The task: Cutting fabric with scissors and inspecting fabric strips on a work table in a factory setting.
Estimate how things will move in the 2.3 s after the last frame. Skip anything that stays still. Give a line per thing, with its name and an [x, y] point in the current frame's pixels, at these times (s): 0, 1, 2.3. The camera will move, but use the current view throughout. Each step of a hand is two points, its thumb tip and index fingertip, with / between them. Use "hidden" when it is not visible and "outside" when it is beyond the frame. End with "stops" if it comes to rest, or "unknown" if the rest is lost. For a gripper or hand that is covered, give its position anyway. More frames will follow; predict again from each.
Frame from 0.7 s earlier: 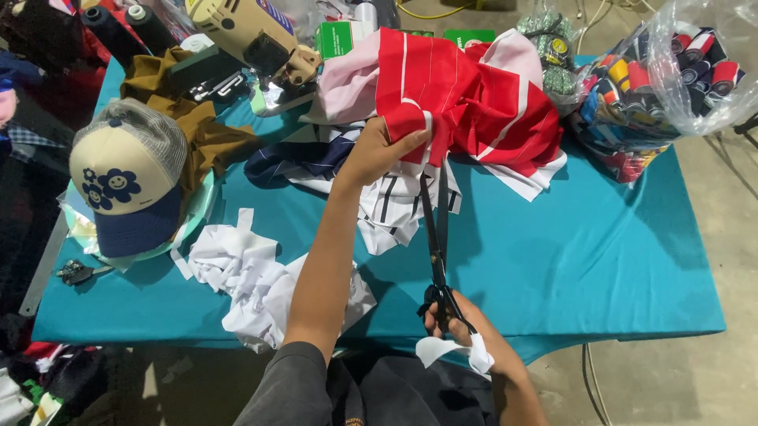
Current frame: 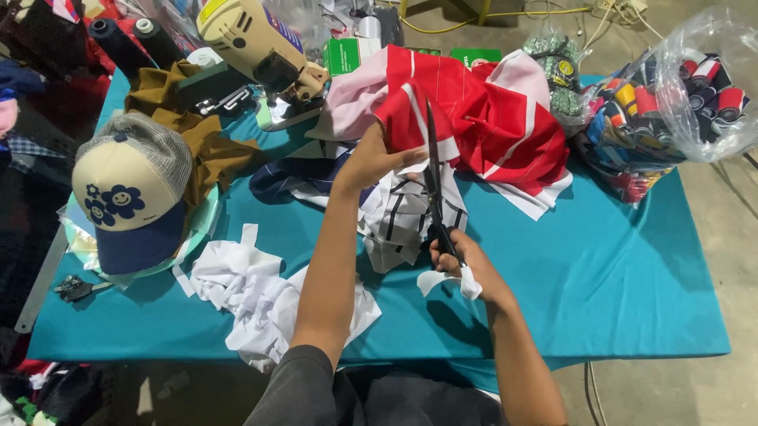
left hand: [419, 158]/[413, 116] [418, 191]/[427, 152] [422, 191]/[424, 148]

